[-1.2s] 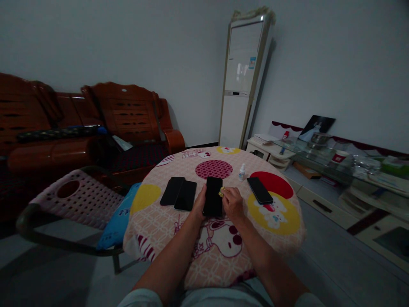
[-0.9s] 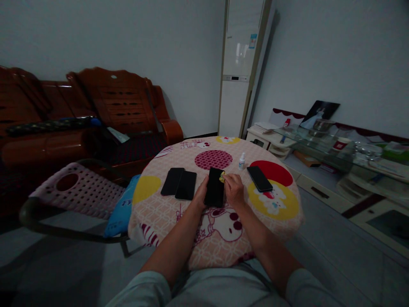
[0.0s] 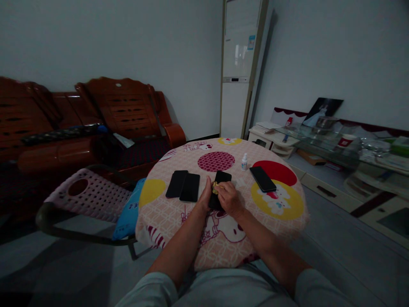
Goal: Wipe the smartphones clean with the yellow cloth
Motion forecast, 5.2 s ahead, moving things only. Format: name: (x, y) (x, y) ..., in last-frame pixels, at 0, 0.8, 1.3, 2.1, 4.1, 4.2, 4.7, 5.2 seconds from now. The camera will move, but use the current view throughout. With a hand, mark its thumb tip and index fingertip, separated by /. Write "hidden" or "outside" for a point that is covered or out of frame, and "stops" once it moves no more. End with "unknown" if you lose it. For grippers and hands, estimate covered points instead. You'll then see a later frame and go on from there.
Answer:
blue-backed smartphone: (220, 189) (211, 186) (212, 185) (221, 194) (207, 184) (209, 181) (224, 180) (226, 191)
small yellow cloth: (215, 188) (216, 192) (219, 187) (232, 178) (217, 195) (221, 192) (242, 181) (242, 180)
left hand: (209, 177)/(223, 182) (202, 177)/(216, 181) (205, 176)/(213, 180) (223, 184)/(225, 182) (195, 178)/(199, 177) (198, 176)/(200, 177) (208, 175)/(213, 176) (225, 190)/(225, 186)
right hand: (219, 191)/(212, 189) (221, 195)/(214, 196) (224, 190)/(217, 189) (236, 179)/(230, 174) (215, 192)/(216, 195) (220, 189)/(220, 191) (242, 178)/(241, 182) (241, 178)/(238, 177)

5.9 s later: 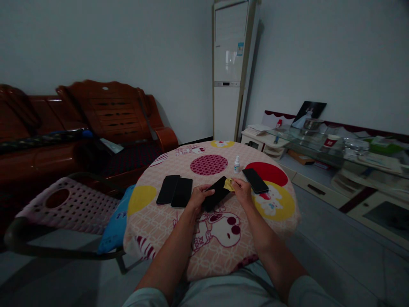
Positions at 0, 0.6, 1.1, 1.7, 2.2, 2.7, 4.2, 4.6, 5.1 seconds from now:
blue-backed smartphone: (216, 194) (216, 193) (220, 192) (209, 183) (215, 187) (218, 191) (214, 188) (212, 185) (207, 182)
small yellow cloth: (229, 184) (228, 184) (231, 180) (211, 190) (216, 187) (227, 181) (229, 184) (226, 182) (220, 185)
left hand: (216, 191)/(214, 187) (215, 191)/(214, 187) (221, 190)/(218, 188) (204, 182)/(205, 180) (212, 185)/(211, 177) (216, 189)/(217, 181) (209, 183)/(208, 183) (206, 183)/(204, 183) (202, 181)/(200, 182)
right hand: (232, 182)/(229, 179) (231, 182)/(228, 179) (236, 181)/(234, 175) (216, 191)/(212, 185) (223, 186)/(218, 179) (234, 179)/(232, 174) (232, 181)/(230, 178) (230, 181)/(227, 179) (226, 182)/(223, 180)

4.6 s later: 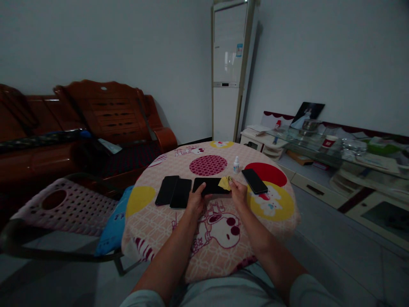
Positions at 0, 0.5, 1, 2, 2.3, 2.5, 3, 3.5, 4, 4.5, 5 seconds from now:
blue-backed smartphone: (212, 186) (206, 183) (211, 186) (218, 194) (213, 188) (210, 186) (214, 186) (216, 189) stops
small yellow cloth: (225, 182) (220, 186) (224, 185) (227, 182) (218, 187) (220, 188) (222, 191) (229, 189) stops
left hand: (205, 184)/(203, 184) (201, 182)/(199, 183) (205, 183)/(203, 183) (216, 189)/(218, 189) (211, 184)/(212, 183) (208, 183)/(209, 185) (213, 185)/(215, 181) (214, 187)/(215, 179) stops
right hand: (230, 181)/(226, 179) (226, 183)/(222, 180) (229, 181)/(224, 184) (232, 181)/(228, 180) (224, 186)/(220, 188) (225, 185)/(220, 184) (226, 184)/(222, 184) (228, 183)/(225, 185) stops

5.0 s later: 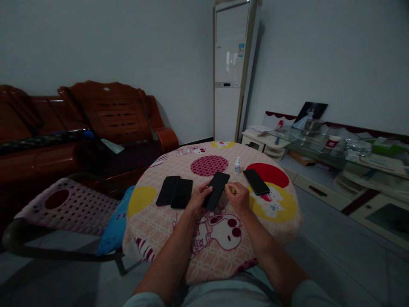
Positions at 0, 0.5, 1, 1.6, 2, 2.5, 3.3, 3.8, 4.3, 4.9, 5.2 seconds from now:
blue-backed smartphone: (217, 191) (217, 192) (215, 191) (215, 191) (215, 191) (217, 189) (217, 188) (217, 184) (220, 184) (222, 185) (223, 186)
left hand: (215, 189)/(215, 180) (215, 189)/(216, 180) (214, 188)/(214, 180) (213, 188)/(213, 181) (214, 188)/(214, 180) (217, 189)/(215, 179) (215, 187)/(218, 184) (220, 194)/(218, 179) (221, 196)/(222, 180) (221, 198)/(221, 179) (224, 198)/(224, 183)

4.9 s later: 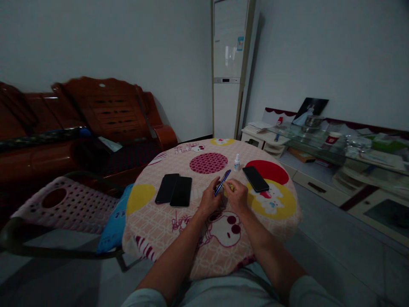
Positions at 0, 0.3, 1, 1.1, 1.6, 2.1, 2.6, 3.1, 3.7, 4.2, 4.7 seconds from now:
blue-backed smartphone: (222, 182) (222, 183) (215, 182) (215, 182) (217, 184) (218, 186) (219, 189) (221, 201) (222, 199) stops
left hand: (221, 195)/(221, 177) (224, 195)/(224, 180) (210, 182)/(217, 181) (210, 182)/(217, 180) (210, 181)/(216, 180) (217, 184)/(222, 184) (213, 183)/(222, 187) (220, 185)/(231, 192) (225, 189)/(231, 193) stops
right hand: (226, 183)/(224, 185) (228, 182)/(226, 184) (231, 180)/(229, 182) (232, 180)/(230, 182) (228, 183)/(225, 185) (224, 185)/(221, 184) (216, 189)/(212, 190) (229, 180)/(226, 179) (234, 177)/(231, 178) (230, 180)/(229, 182) (231, 181)/(229, 183)

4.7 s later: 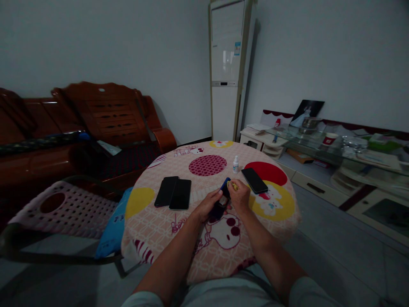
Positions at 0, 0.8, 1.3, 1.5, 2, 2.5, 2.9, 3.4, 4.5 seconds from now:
small yellow cloth: (233, 186) (233, 187) (233, 184) (233, 183) (234, 184) (223, 192) (230, 188) (231, 188) (240, 184)
left hand: (223, 191)/(228, 195) (224, 194)/(229, 194) (225, 196)/(230, 193) (226, 196)/(230, 193) (223, 195)/(228, 191) (215, 188)/(220, 189) (215, 188)/(224, 191) (214, 187)/(223, 190) (207, 183)/(225, 188)
right hand: (230, 183)/(228, 184) (231, 183)/(228, 184) (232, 181)/(229, 180) (231, 179)/(228, 179) (233, 180)/(230, 181) (219, 189)/(218, 190) (227, 184)/(225, 186) (227, 183)/(225, 185) (236, 180)/(234, 180)

